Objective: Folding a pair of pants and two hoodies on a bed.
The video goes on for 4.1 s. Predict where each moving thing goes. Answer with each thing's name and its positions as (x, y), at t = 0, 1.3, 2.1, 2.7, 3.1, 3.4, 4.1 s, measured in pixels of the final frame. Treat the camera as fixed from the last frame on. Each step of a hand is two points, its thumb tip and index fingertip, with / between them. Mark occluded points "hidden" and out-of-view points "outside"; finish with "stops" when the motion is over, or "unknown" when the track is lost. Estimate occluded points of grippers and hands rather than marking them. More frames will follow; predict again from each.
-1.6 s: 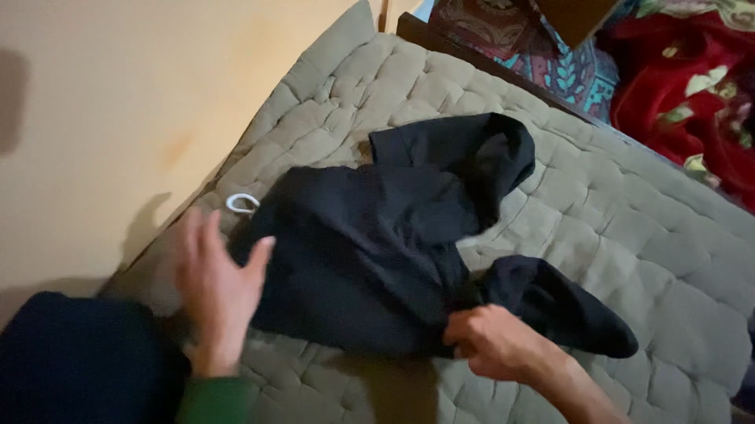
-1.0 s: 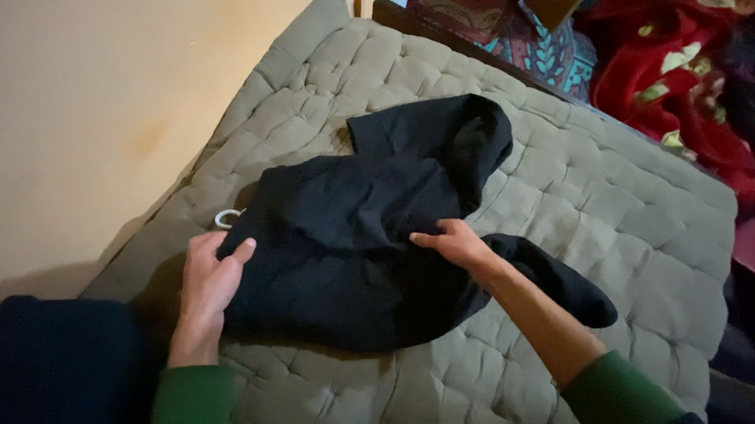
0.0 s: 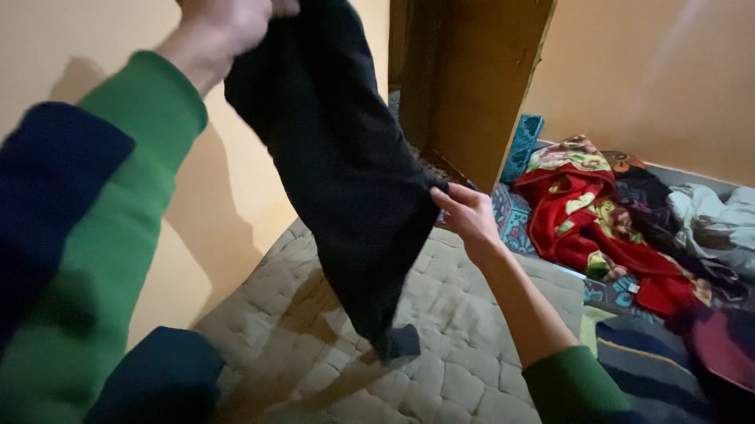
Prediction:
black drawstring pants: (342, 177) (365, 293) (373, 328) (357, 317) (354, 305) (337, 310) (360, 305)
left hand: (287, 9)/(291, 0) (326, 327)/(322, 331) (334, 346)/(321, 348) (323, 350)/(303, 334) (413, 337)/(397, 317) (353, 290)/(348, 296) (421, 332)/(426, 326)
right hand: (432, 189)/(447, 203) (416, 354)/(415, 348) (544, 392)/(539, 396) (538, 383)/(562, 398) (443, 326)/(451, 313) (540, 350)/(541, 362) (516, 375)/(538, 365)

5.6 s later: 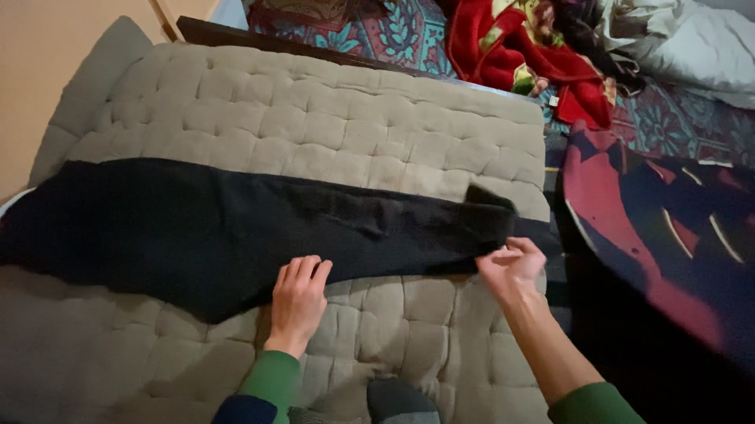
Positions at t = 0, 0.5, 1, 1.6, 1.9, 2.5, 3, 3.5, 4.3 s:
black drawstring pants: (265, 233) (272, 232) (275, 233) (256, 238) (248, 236) (260, 237) (265, 237) (302, 240) (280, 236)
left hand: (316, 277)/(327, 266) (309, 280)/(324, 265) (314, 279)/(320, 265) (327, 216)/(339, 199) (327, 209)/(327, 199) (320, 216)/(327, 198) (323, 213)/(326, 198) (301, 161)/(292, 173) (107, 283)/(79, 314)
right hand: (499, 223)/(506, 234) (532, 221)/(551, 226) (542, 246)/(554, 251) (525, 248)/(529, 231) (552, 257)/(546, 243) (576, 234)/(584, 230) (582, 241)/(587, 230) (603, 235)/(603, 245) (282, 314)/(274, 292)

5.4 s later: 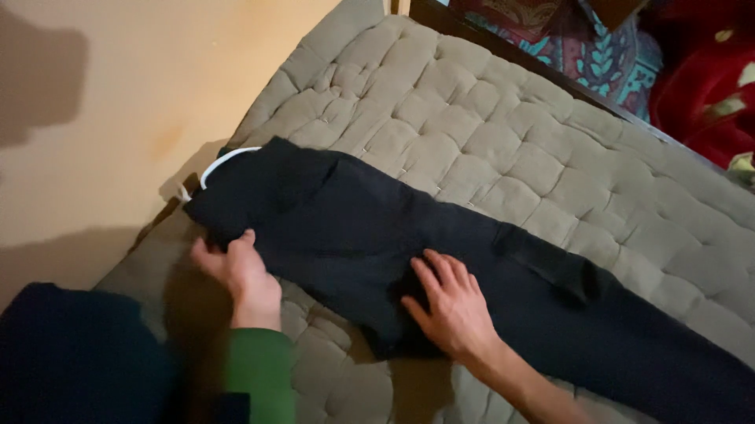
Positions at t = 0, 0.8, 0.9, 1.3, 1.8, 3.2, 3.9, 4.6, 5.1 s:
black drawstring pants: (436, 259) (406, 244) (406, 244) (406, 244) (406, 244) (449, 267) (458, 275) (420, 264) (430, 271)
left hand: (248, 234)/(198, 233) (331, 190)/(328, 167) (341, 178)/(339, 155) (343, 187)/(354, 139) (303, 208)/(300, 178) (476, 371)/(497, 327) (525, 334)/(536, 318) (518, 292)/(502, 261) (517, 302)/(506, 276)
right hand: (405, 298)/(415, 258) (383, 275)/(403, 217) (384, 275)/(403, 217) (379, 282)/(405, 214) (381, 280)/(404, 215) outside outside (623, 330)/(637, 338) (639, 323)/(639, 330)

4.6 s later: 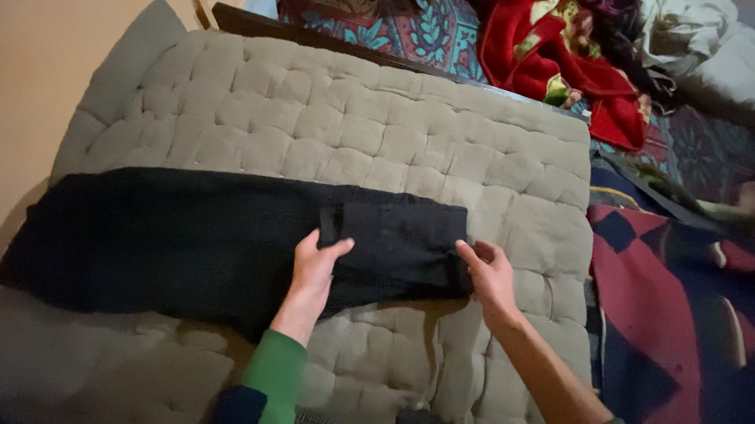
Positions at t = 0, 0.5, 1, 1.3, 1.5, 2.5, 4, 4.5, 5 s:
black drawstring pants: (248, 247) (259, 250) (315, 255) (320, 253) (323, 251) (314, 239) (245, 240) (245, 242) (329, 227)
left hand: (359, 241)/(344, 221) (367, 251)/(356, 232) (352, 261)/(348, 240) (300, 362)/(324, 308) (319, 330)/(338, 312) (334, 262)/(331, 269) (163, 257)/(136, 264) (173, 251)/(134, 251) (277, 281)/(273, 248)
right hand: (452, 241)/(474, 244) (463, 231)/(469, 236) (468, 266)/(482, 242) (403, 289)/(418, 244) (420, 280)/(425, 255) (505, 248)/(519, 255) (239, 263)/(244, 245) (266, 290)/(252, 242) (385, 229)/(383, 215)

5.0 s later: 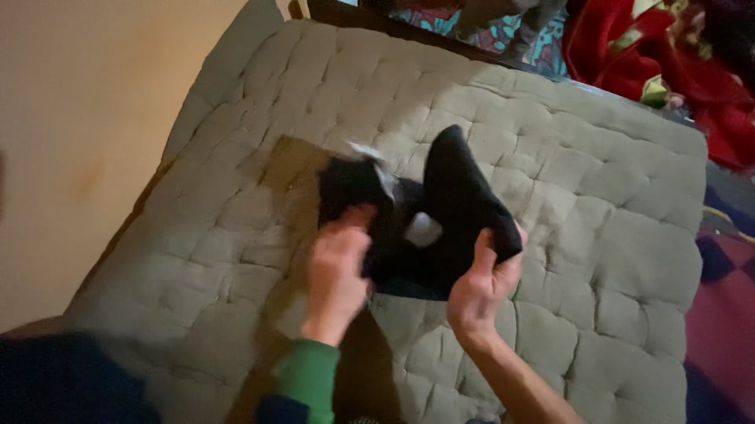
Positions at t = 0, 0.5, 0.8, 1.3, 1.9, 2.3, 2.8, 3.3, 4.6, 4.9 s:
black drawstring pants: (419, 224) (400, 230) (384, 229) (389, 230) (329, 266) (155, 387) outside outside stops
left hand: (357, 271)/(357, 239) (318, 214)/(341, 217) (328, 242)/(312, 223) (364, 233)/(348, 197) (269, 275)/(263, 263) outside outside outside outside outside
right hand: (486, 232)/(485, 217) (344, 274)/(343, 243) (388, 251)/(398, 212) (388, 278)/(390, 237) (368, 247)/(372, 230) (198, 333)/(203, 274) outside outside outside outside

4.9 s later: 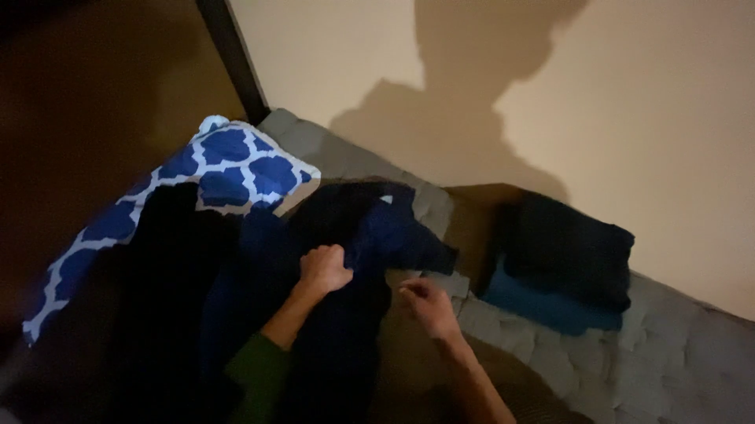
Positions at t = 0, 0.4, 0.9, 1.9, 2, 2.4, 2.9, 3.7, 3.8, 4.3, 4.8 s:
blue hoodie: (313, 277) (441, 240) (684, 301) outside outside outside outside outside outside outside outside
left hand: (348, 269)/(338, 265) (461, 176)/(454, 166) (549, 261)/(541, 243) unknown
right hand: (398, 292)/(401, 287) (372, 278)/(378, 259) (738, 226)/(739, 219) unknown

